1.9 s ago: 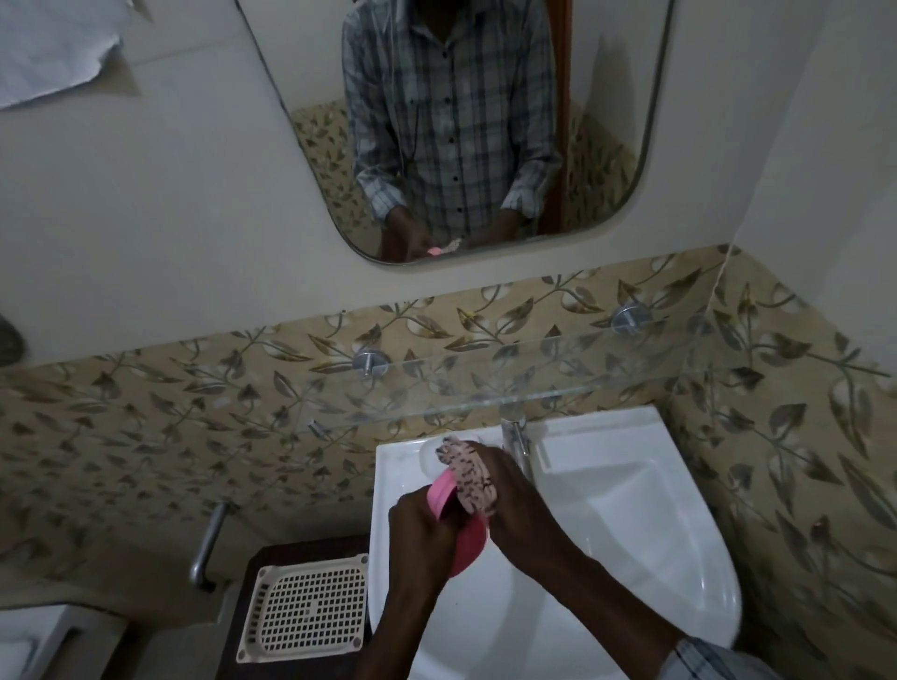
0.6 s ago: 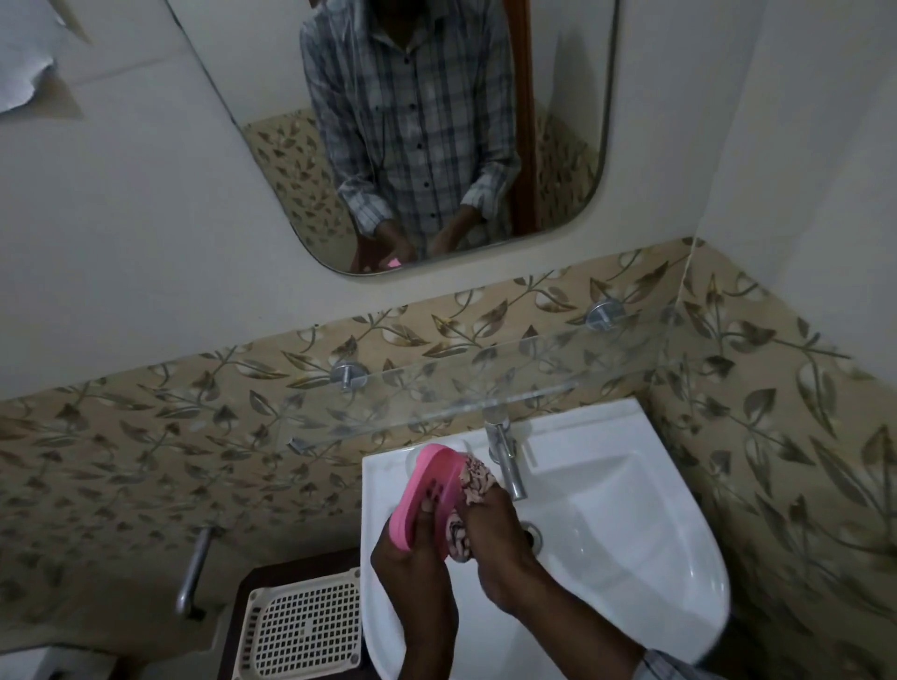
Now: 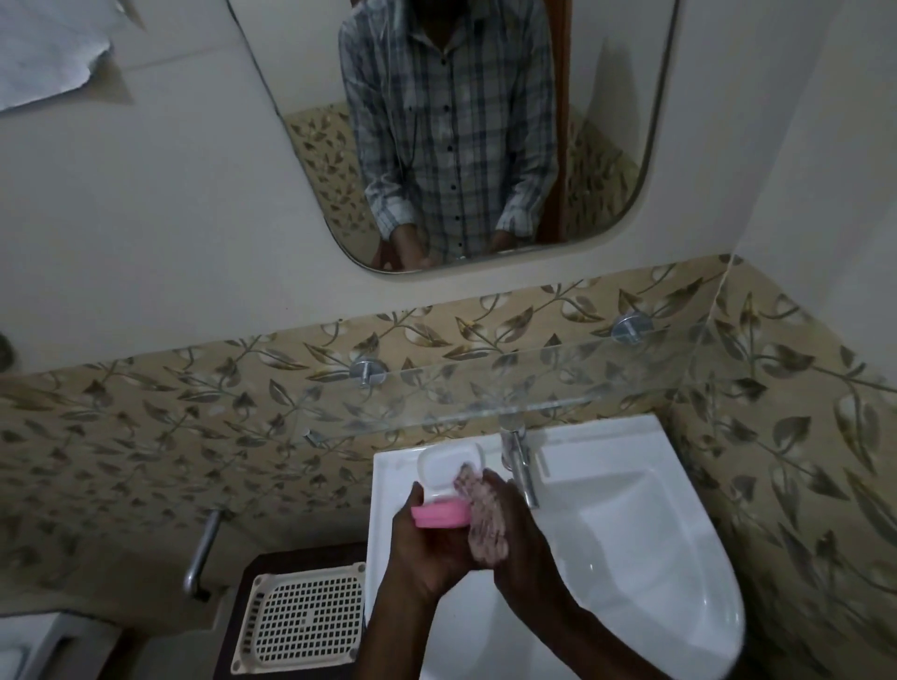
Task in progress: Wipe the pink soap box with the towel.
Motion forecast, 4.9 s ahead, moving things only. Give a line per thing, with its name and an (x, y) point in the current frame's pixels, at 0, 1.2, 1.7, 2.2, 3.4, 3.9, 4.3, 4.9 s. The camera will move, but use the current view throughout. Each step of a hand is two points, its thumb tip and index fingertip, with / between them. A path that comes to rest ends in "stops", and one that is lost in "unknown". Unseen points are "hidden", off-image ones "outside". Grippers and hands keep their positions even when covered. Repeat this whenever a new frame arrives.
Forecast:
pink soap box half: (443, 515) hidden hidden hidden (433, 481) (483, 502) (510, 540) (514, 504)
checked towel: (482, 516) hidden hidden hidden (454, 480) (537, 488) (499, 476) (460, 469)

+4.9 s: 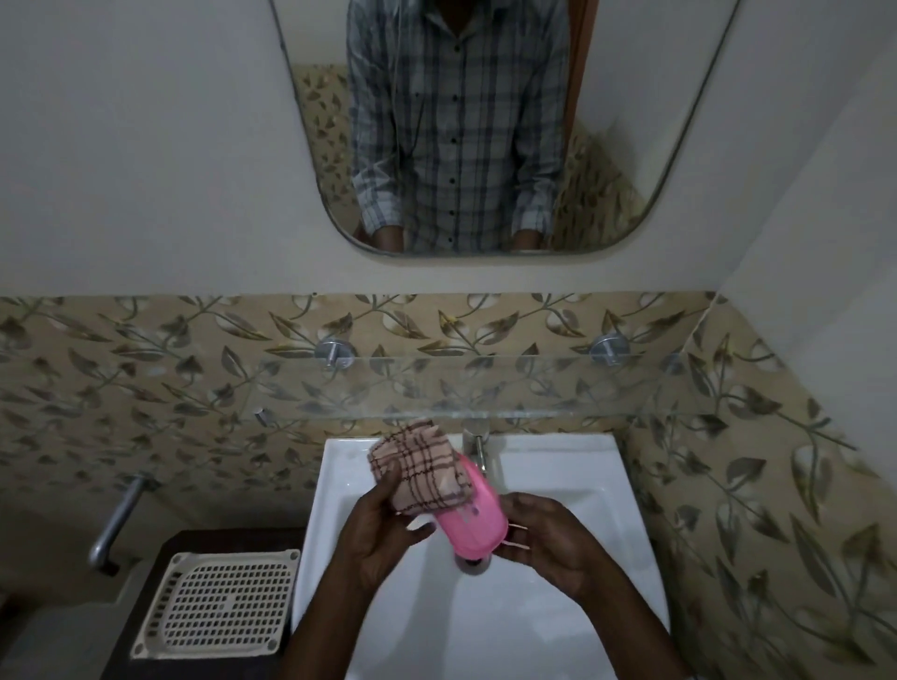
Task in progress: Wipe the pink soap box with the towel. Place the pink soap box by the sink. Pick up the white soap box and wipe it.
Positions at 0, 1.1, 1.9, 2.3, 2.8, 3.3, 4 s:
pink soap box half: (471, 510) (541, 463) stops
checked towel: (421, 468) (401, 518) (454, 510) (445, 523) (446, 513) (442, 527) (449, 541)
left hand: (404, 472)/(423, 468) (390, 510)/(400, 503) (442, 494)/(446, 504) (416, 480)/(437, 516) (435, 512)/(438, 501) (404, 471)/(423, 500) (412, 499)/(435, 486)
right hand: (499, 509)/(490, 510) (566, 483)/(560, 475) (461, 509)/(457, 517) (449, 552)/(450, 500) (455, 502)/(448, 487) (467, 533)/(446, 498) (455, 542)/(445, 523)

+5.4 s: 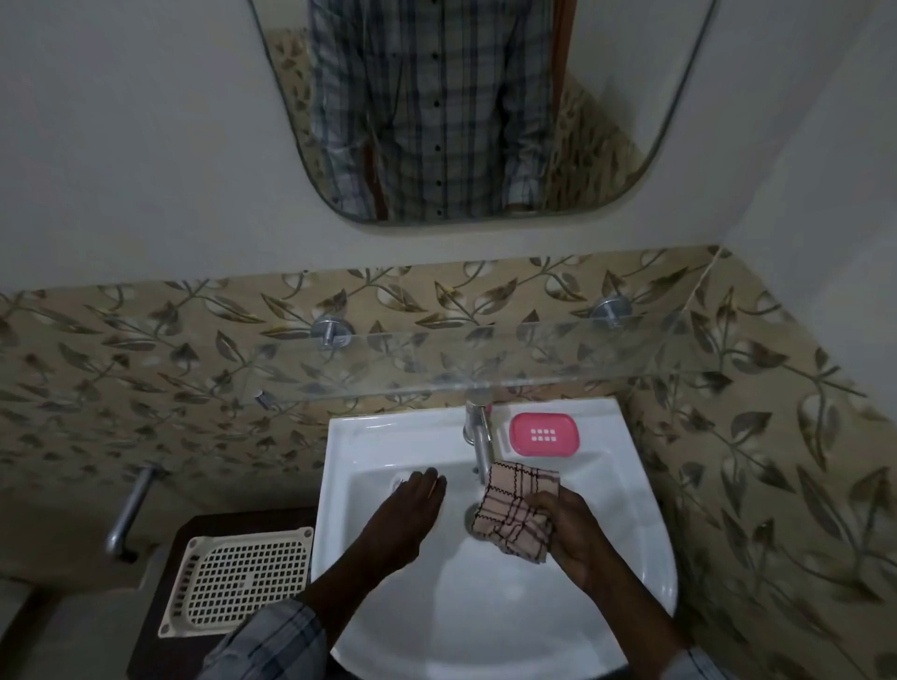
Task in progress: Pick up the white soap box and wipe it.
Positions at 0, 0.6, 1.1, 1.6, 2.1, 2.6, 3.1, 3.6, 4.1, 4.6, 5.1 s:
white soap box half: (401, 485) (448, 504) (421, 494) (423, 513) (446, 500) (448, 483) (442, 480) (448, 470) (455, 464) (438, 469) (428, 499)
checked towel: (516, 510) (523, 511) (516, 495) (463, 503) (459, 525) (486, 486) (469, 497) (480, 499) (490, 458) (472, 497) (436, 460)
left hand: (406, 551)/(436, 492) (451, 532)/(444, 457) (417, 472)/(435, 474) (436, 472)/(459, 496) (445, 455)/(461, 484) (457, 481)/(433, 425) (433, 428)/(477, 471) (429, 437)/(467, 440) (425, 444)/(449, 448) (411, 438)/(460, 456) (440, 453)/(462, 465)
right hand: (528, 506)/(516, 492) (518, 512)/(516, 489) (513, 491)/(513, 466) (485, 518)/(452, 504) (473, 530)/(452, 526) (472, 474)/(458, 463) (479, 516)/(452, 475) (463, 474)/(464, 454) (462, 503)/(470, 436) (466, 474)/(461, 453) (464, 478)/(434, 461)

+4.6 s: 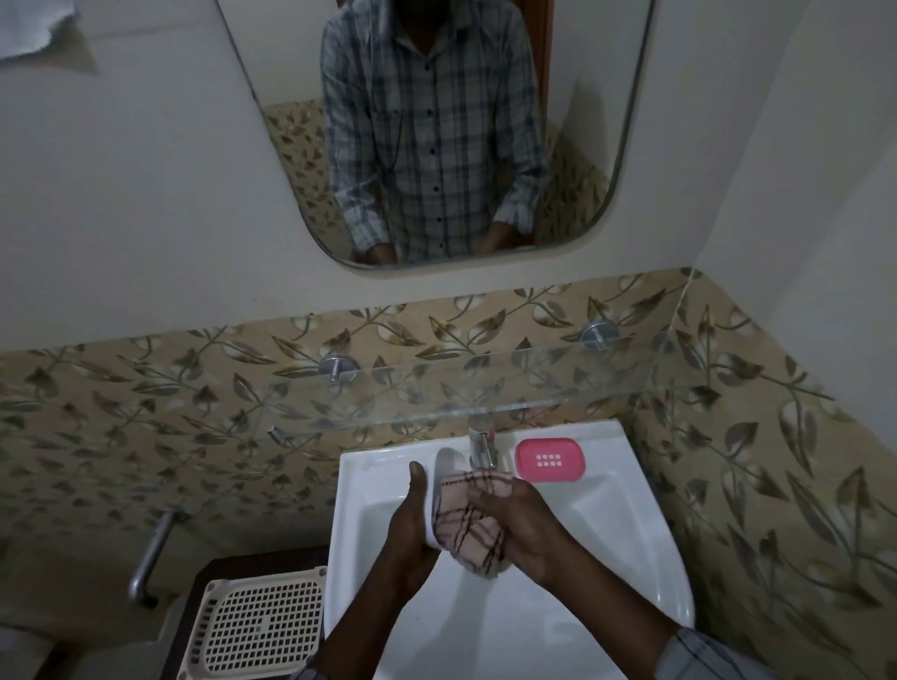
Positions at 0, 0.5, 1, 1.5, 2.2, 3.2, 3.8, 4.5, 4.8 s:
white soap box half: (442, 495) (431, 523) (439, 522) (437, 514) (442, 499) (438, 463) (446, 487) (438, 510) (434, 521)
checked towel: (472, 519) (436, 483) (444, 540) (505, 460) (473, 507) (471, 507) (462, 533) (435, 516) (445, 512)
left hand: (413, 465)/(462, 482) (440, 477)/(463, 488) (422, 473)/(463, 495) (439, 493)/(441, 492) (432, 478)/(441, 478) (408, 459)/(430, 462) (409, 489)/(425, 479) unknown
right hand: (465, 496)/(461, 477) (463, 500)/(434, 484) (462, 539)/(432, 530) (494, 471)/(495, 449) (466, 494)/(449, 471) (460, 498)/(450, 483) (477, 509)/(475, 495) (426, 527)/(419, 470) (438, 460)/(429, 462)

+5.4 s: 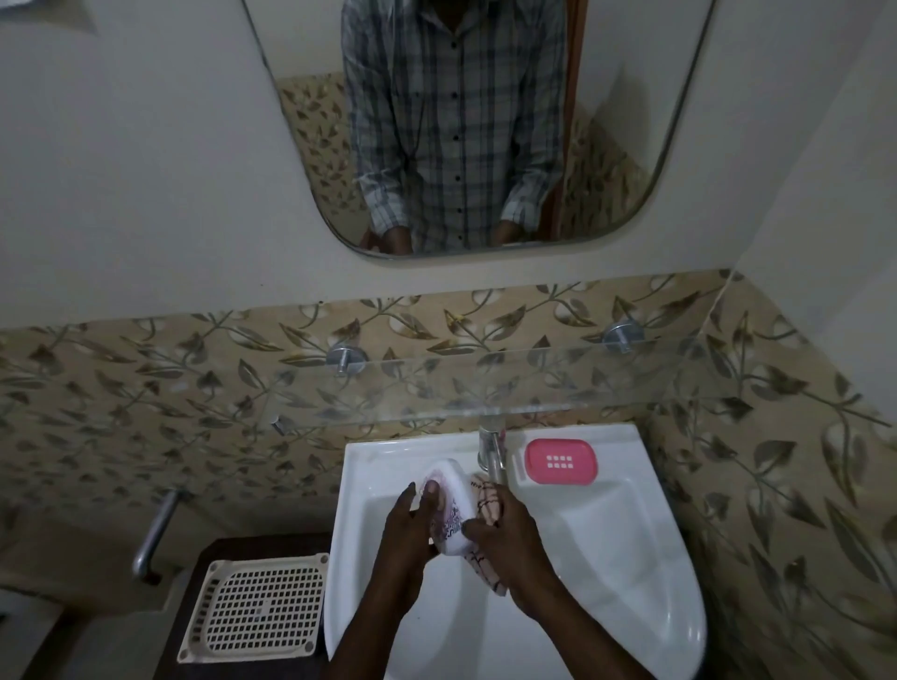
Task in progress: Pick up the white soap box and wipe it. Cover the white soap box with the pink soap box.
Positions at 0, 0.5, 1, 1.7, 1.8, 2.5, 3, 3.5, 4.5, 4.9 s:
pink soap box half: (561, 461) (561, 461) (561, 461) (564, 465) (570, 467) (507, 478) (504, 491) (507, 489) (496, 488) (497, 384)
white soap box half: (448, 508) (385, 517) (388, 529) (437, 496) (436, 491) (483, 480) (481, 494) (486, 489) (496, 454) (495, 351)
checked towel: (486, 530) (443, 486) (439, 457) stops
left hand: (442, 484)/(441, 484) (392, 497)/(391, 500) (389, 509)/(394, 511) (438, 482)/(442, 480) (438, 479)/(443, 478) (485, 462)/(498, 458) (484, 473)/(494, 463) (492, 470)/(499, 454) (467, 451)/(456, 437) (480, 350)/(458, 366)
right hand: (465, 531)/(472, 485) (438, 470)/(438, 457) (405, 488)/(415, 449) (565, 479)/(578, 487) (580, 473)/(594, 477) (502, 450)/(498, 440) (505, 467)/(502, 449) (501, 469)/(506, 440) (531, 453)/(535, 440) (530, 341)/(536, 355)

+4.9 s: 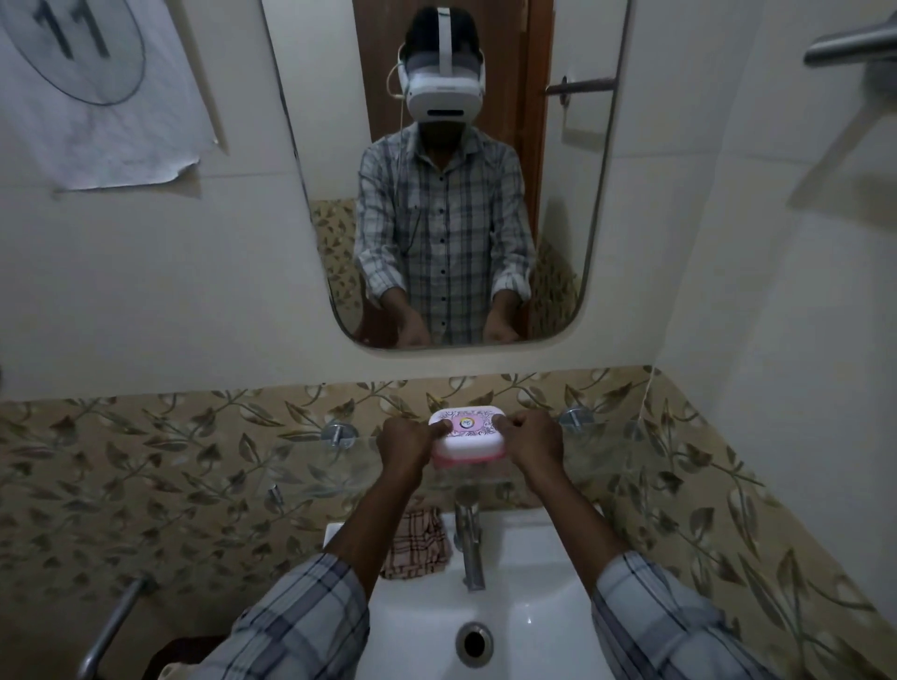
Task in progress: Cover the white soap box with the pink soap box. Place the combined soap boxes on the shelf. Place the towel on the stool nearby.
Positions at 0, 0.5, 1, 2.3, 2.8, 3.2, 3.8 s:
checked towel: (416, 543) (416, 543) (416, 543) (380, 598) (401, 587) (362, 597) (200, 675)
left hand: (455, 426)/(437, 440) (457, 434)/(433, 444) (333, 547)/(360, 548) (356, 572)/(372, 567) (351, 558)/(372, 560) (302, 595)/(310, 595) outside/(145, 655)
right hand: (496, 420)/(502, 433) (496, 429)/(503, 444) (434, 552)/(431, 545) (379, 620)/(371, 565) (416, 585)/(409, 576) (415, 566)/(416, 567) (258, 671)/(247, 663)

